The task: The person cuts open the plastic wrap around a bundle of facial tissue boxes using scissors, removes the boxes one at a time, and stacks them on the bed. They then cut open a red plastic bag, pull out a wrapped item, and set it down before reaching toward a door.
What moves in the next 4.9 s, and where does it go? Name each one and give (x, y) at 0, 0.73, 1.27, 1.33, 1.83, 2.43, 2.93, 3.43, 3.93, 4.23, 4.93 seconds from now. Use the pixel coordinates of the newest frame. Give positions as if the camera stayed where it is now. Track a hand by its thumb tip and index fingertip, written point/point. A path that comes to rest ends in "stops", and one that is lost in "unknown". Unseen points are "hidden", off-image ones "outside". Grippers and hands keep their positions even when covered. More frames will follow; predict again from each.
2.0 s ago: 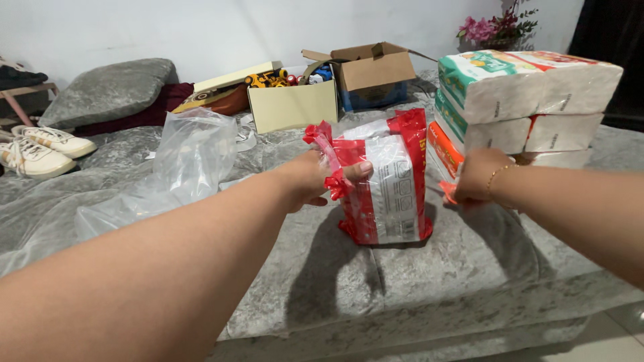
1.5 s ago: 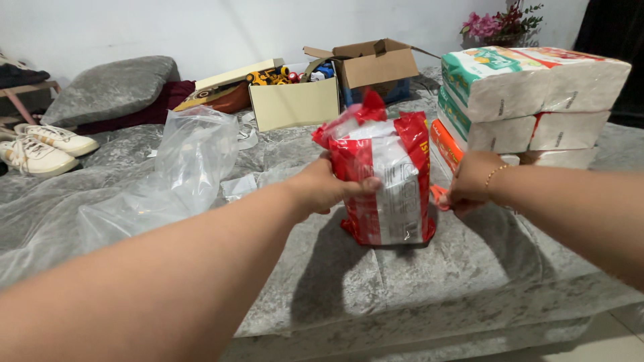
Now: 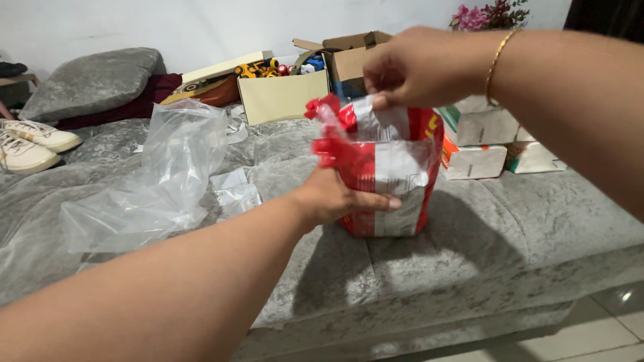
red and clear plastic bag: (382, 176) (370, 168) (313, 156) (311, 163) (232, 157) (295, 138) (341, 144) (351, 158) (313, 184) (305, 178) (238, 129)
red Nuvo wipes pack: (380, 121) (389, 52) (370, 113) (366, 125) (396, 138) (390, 188) stops
red Nuvo wipes pack: (387, 189) (370, 180) (289, 173) (281, 172) (227, 167) (288, 146) (333, 140) (349, 163) (398, 70) (399, 57) (397, 100)
left hand: (396, 208)/(377, 153) (371, 187)/(364, 164) (310, 185)/(296, 147) (303, 190)/(291, 155) (248, 170)/(218, 161) (304, 146)/(286, 136) (348, 164)/(339, 146) (362, 173)/(349, 156) (310, 211)/(301, 177) (298, 188)/(286, 174) (216, 105)/(215, 129)
right hand: (374, 110)/(386, 98) outside (405, 75)/(403, 92) (406, 90)/(406, 105) (430, 134)/(431, 139) (418, 145)/(435, 135) (384, 96)/(371, 96) (373, 96)/(367, 98) (432, 5)/(456, 24) (460, 10)/(464, 20) (478, 117)/(474, 115)

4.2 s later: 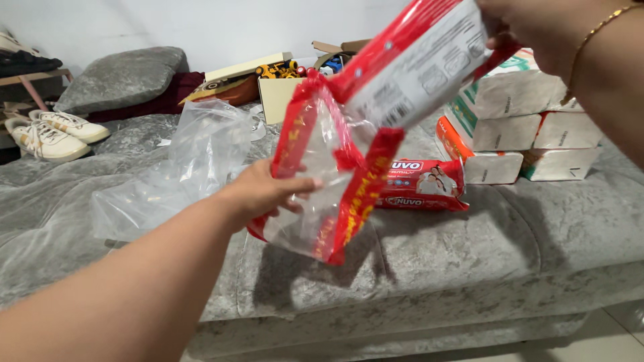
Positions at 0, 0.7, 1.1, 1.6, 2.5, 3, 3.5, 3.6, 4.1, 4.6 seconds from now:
red and clear plastic bag: (322, 176) (258, 127) (275, 168) (277, 147) (277, 147) (277, 147) (277, 147) (277, 147) hidden hidden
red Nuvo wipes pack: (418, 62) (413, 104) (396, 154) (392, 159) (392, 159) (392, 159) (392, 159) (392, 159) (392, 159) hidden
left hand: (313, 186)/(302, 172) (239, 103)/(235, 126) (286, 135)/(250, 121) (330, 142)/(312, 133) (320, 126)/(315, 126) (354, 61)/(345, 69) outside outside outside outside
right hand: (481, 17)/(484, 27) (495, 123)/(491, 122) (441, 136)/(435, 138) (444, 145)/(447, 166) (410, 83)/(417, 93) (490, 37)/(493, 54) outside outside outside outside

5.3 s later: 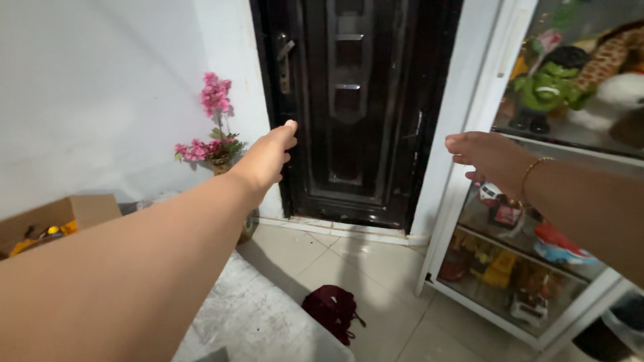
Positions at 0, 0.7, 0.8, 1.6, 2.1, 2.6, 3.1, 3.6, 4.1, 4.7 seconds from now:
white-framed glass cabinet door: (548, 181) (548, 181) (548, 181) (548, 181) (499, 198) (497, 197) (503, 207) (491, 240) hidden hidden
left hand: (292, 124)/(289, 130) (273, 105)/(273, 110) (278, 102)/(277, 109) (322, 94)/(315, 102) (314, 101)/(306, 108) (305, 100)/(296, 108) (292, 105)/(287, 111) (275, 110)/(273, 115) (277, 106)/(275, 110) (292, 123)/(284, 127)
right hand: (450, 143)/(446, 143) (448, 138)/(451, 141) (456, 142)/(460, 133) (491, 148)/(497, 146) (483, 171)/(493, 170) (479, 186)/(491, 187) (473, 198)/(490, 202) (394, 135)/(395, 138) (418, 123)/(428, 118) (441, 133)/(443, 129)

